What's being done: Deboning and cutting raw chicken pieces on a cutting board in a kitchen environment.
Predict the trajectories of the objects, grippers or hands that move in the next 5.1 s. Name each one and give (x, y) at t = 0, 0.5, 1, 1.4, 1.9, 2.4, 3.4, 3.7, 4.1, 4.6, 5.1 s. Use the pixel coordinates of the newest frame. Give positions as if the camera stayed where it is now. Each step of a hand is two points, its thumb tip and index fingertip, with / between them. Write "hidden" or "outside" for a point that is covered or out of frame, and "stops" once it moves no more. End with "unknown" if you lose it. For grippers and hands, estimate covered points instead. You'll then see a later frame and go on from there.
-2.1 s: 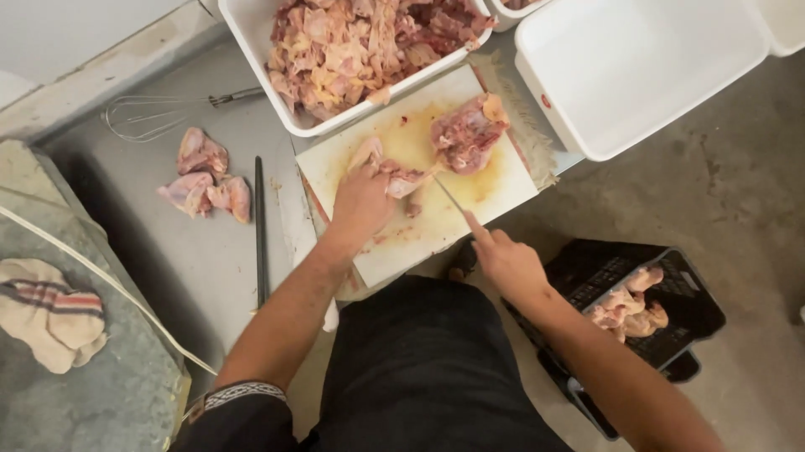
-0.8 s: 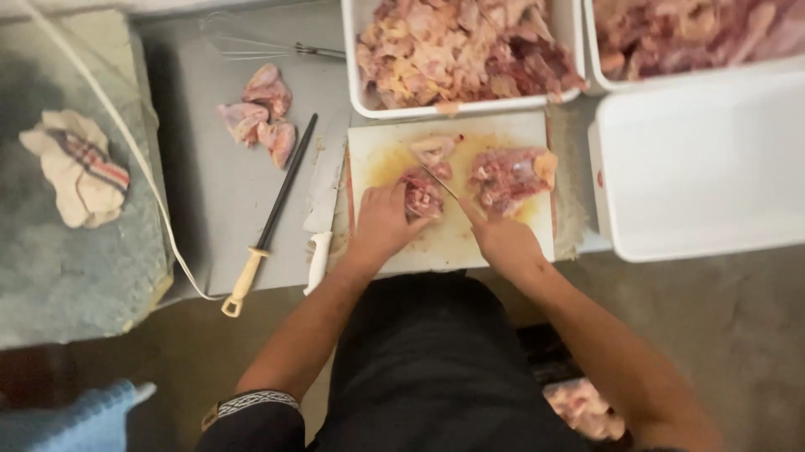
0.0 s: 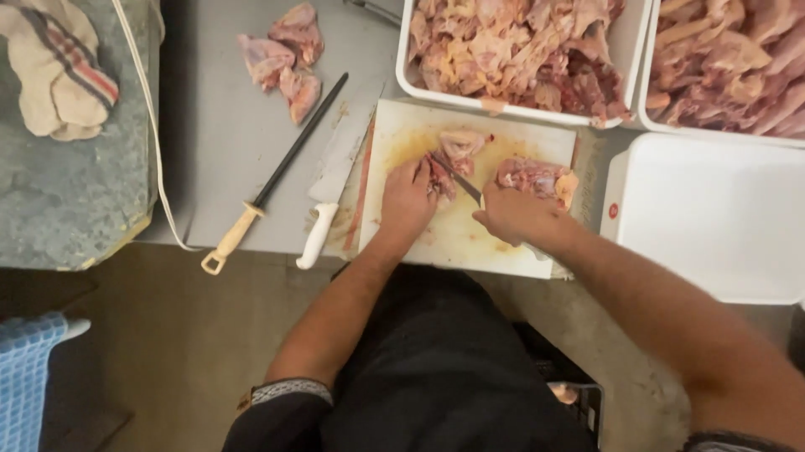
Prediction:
boning knife with pale handle: (473, 193) (451, 182) (459, 206) (486, 229) (480, 216) (452, 221) (443, 216) (479, 242) (544, 294) (579, 321) (550, 286)
small bony chicken piece: (440, 180) (439, 181) (447, 191) (442, 188) (451, 164) (444, 188) (433, 181) (437, 183) (465, 182) (465, 182) (451, 189)
small piece of chicken meat: hidden hidden hidden hidden hidden hidden (425, 216) (423, 214) (522, 202) (650, 141) hidden
left hand: (435, 187)/(427, 160) (431, 190)/(428, 163) (433, 197)/(434, 172) (419, 191)/(431, 164) (437, 209)/(433, 192) (450, 153)/(436, 131) (426, 226)/(421, 214) (427, 219)/(415, 214) (534, 160)/(538, 175) (675, 151)/(675, 134) (441, 208)/(438, 166)
right hand: (473, 221)/(496, 209) (443, 204)/(466, 195) (457, 227)/(470, 222) (488, 259)/(504, 247) (492, 241)/(505, 230) (457, 234)/(474, 229) (449, 231)/(462, 226) (493, 259)/(506, 258) (542, 321)/(554, 325) (567, 346)/(581, 352) (539, 316)/(554, 328)

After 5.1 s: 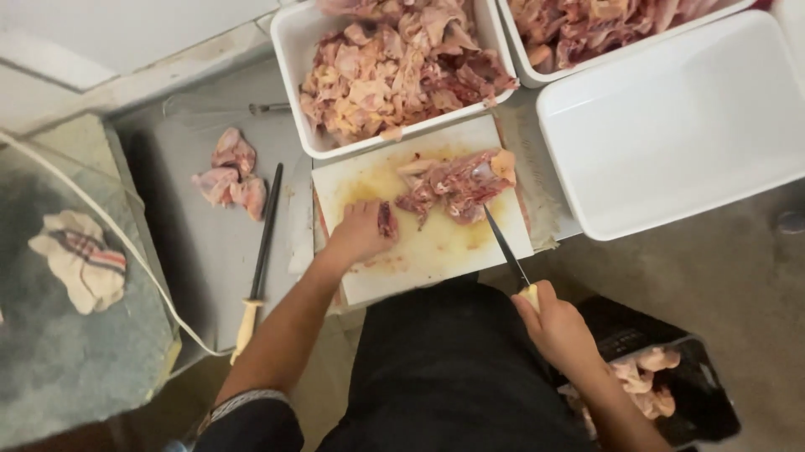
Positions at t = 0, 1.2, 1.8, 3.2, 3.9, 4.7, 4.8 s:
boning knife with pale handle: (518, 270) (666, 239) (719, 216) (520, 196) (515, 253) (455, 232) (452, 226)
large bone-in chicken piece: (477, 182) (477, 182) (477, 182) (453, 211) (429, 204) (453, 214) (454, 216)
chicken wing: (420, 176) (568, 39) hidden hidden hidden hidden hidden
small bony chicken piece: (385, 221) (624, 5) hidden hidden hidden hidden hidden
chicken skin: hidden hidden hidden hidden (470, 197) (439, 190) (435, 188)
left hand: (393, 238)/(381, 203) (600, 43)/(576, 12) outside (455, 239)/(444, 230) (476, 208)/(465, 211) (454, 185)/(452, 192) (453, 181)/(451, 187)
right hand: (517, 303)/(539, 308) (665, 266)/(680, 270) (730, 247)/(734, 248) (483, 215)/(494, 213) (503, 266)/(507, 276) (434, 244)/(444, 255) (427, 239)/(444, 248)

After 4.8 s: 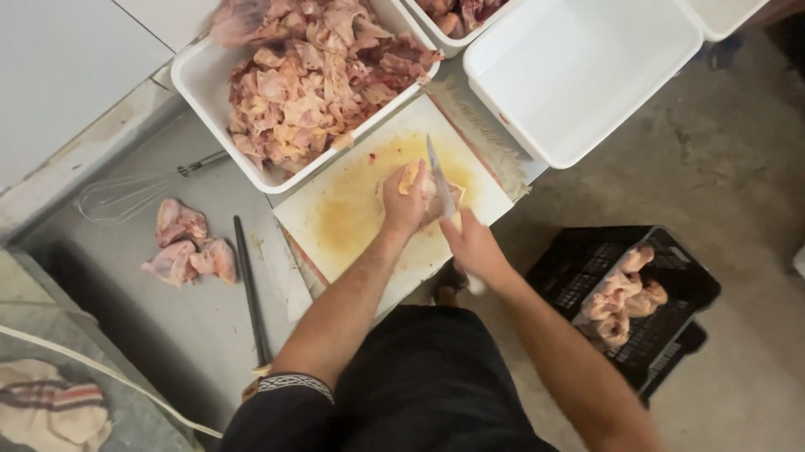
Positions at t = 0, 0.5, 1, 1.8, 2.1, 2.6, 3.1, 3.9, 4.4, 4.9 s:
boning knife with pale handle: (447, 203) (466, 264) (439, 214) (448, 240) (441, 232) (447, 225) (456, 257) (433, 252) stops
large bone-in chicken piece: (434, 198) (428, 197) (434, 198) (433, 208) (428, 199) (418, 194) (411, 201) (398, 209) stops
chicken skin: (410, 177) (389, 178) (399, 185) (403, 202) (392, 190) (374, 176) (366, 178) (360, 213) (362, 221) (361, 221)
left hand: (424, 163)/(424, 171) (388, 155)/(387, 158) (409, 193)/(403, 173) (413, 210)/(406, 213) (401, 195)/(403, 200) (397, 185)/(394, 174) (375, 179)/(367, 175) (367, 242)/(358, 226) (369, 242)/(356, 231) (360, 246)/(354, 239)
right hand: (429, 225)/(445, 228) (464, 286)/(471, 287) (432, 227)/(440, 240) (451, 257)/(459, 263) (446, 248)/(456, 252) (450, 241)/(458, 251) (456, 285)/(460, 260) (444, 267)/(455, 254) (455, 264)/(464, 252) (452, 266)/(460, 254)

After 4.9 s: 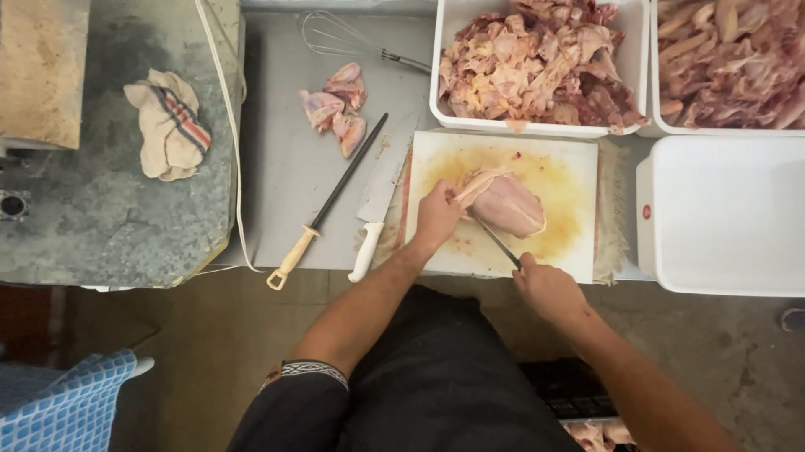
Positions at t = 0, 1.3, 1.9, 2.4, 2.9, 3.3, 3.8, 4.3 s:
boning knife with pale handle: (511, 255) (564, 273) (506, 283) (474, 286) (536, 248) (507, 270) (595, 248) (559, 172)
large bone-in chicken piece: (507, 205) (543, 207) (543, 211) (529, 210) (531, 202) (525, 187) (525, 187) (512, 197)
chicken skin: (472, 188) (521, 198) (541, 193) (524, 181) (532, 157) (511, 86) (545, 34) hidden
left hand: (457, 204)/(456, 196) (524, 231)/(509, 226) (557, 208)/(535, 202) (534, 177)/(525, 181) (524, 140)/(517, 125) (502, 64)/(491, 71) (538, 88)/(525, 78) (525, 199)/(498, 177)
right hand: (514, 275)/(526, 273) (545, 294)/(555, 296) (498, 294)/(490, 305) (458, 299)/(456, 304) (519, 254)/(513, 269) (498, 283)/(502, 294) (570, 268)/(575, 273) (531, 196)/(545, 188)

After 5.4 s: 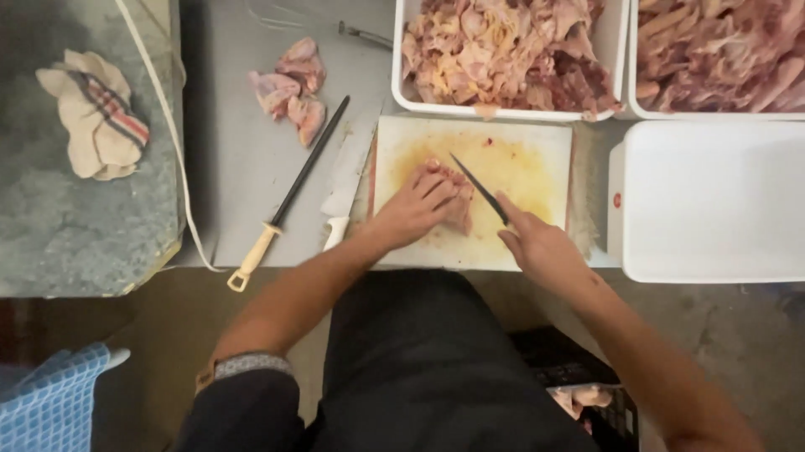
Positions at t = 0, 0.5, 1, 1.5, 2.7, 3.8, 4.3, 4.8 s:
boning knife with pale handle: (496, 206) (458, 179) (483, 182) (504, 236) (477, 214) (539, 244) (497, 192) (513, 244)
large bone-in chicken piece: (448, 197) (447, 200) (453, 192) (456, 195) (458, 196) (477, 190) (453, 198) (457, 215)
left hand: (449, 203)/(461, 195) (455, 201)/(459, 196) (456, 202)/(460, 198) (452, 198)/(463, 196) (457, 211)/(453, 201) (466, 216)/(464, 207) (443, 202)/(437, 189) (442, 226)/(473, 199)
right hand: (499, 235)/(497, 196) (482, 207)/(461, 171) (504, 218)/(484, 175) (535, 272)/(516, 234) (503, 258)/(487, 218) (508, 275)/(533, 261) (465, 215)/(494, 176) (509, 269)/(523, 254)

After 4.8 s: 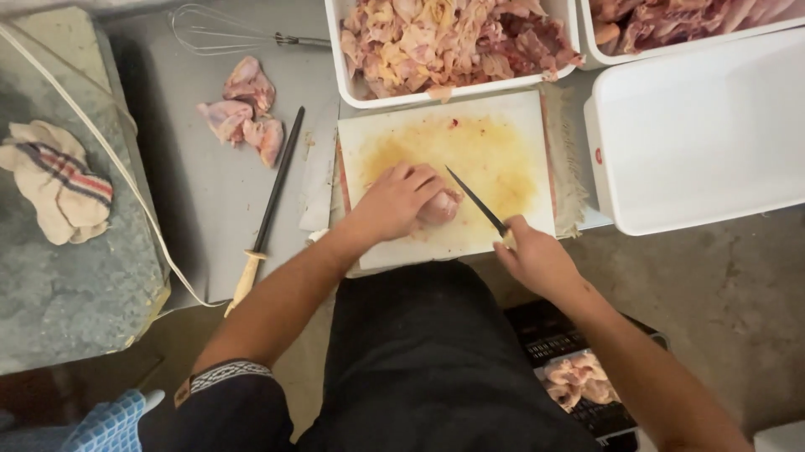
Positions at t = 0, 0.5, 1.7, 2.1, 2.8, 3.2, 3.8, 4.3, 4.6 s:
boning knife with pale handle: (496, 222) (461, 215) (501, 215) (477, 197) (497, 195) (448, 177) (542, 206) (508, 258) (457, 224)
large bone-in chicken piece: (431, 203) (427, 203) (416, 196) (422, 186) (428, 179) stops
left hand: (419, 218)/(444, 185) (423, 213)/(433, 199) (436, 211)/(425, 199) (437, 206)/(435, 193) (441, 203)/(437, 190) (440, 203)/(439, 189) (424, 186)/(417, 191) (437, 207)/(427, 186) (436, 210)/(436, 177)
right hand: (496, 248)/(508, 230) (472, 233)/(482, 227) (503, 240)/(519, 227) (479, 222)/(496, 209) (494, 222)/(513, 221) (455, 193)/(474, 191) (551, 222)/(563, 232) (520, 280)/(522, 263) (489, 270)/(469, 232)

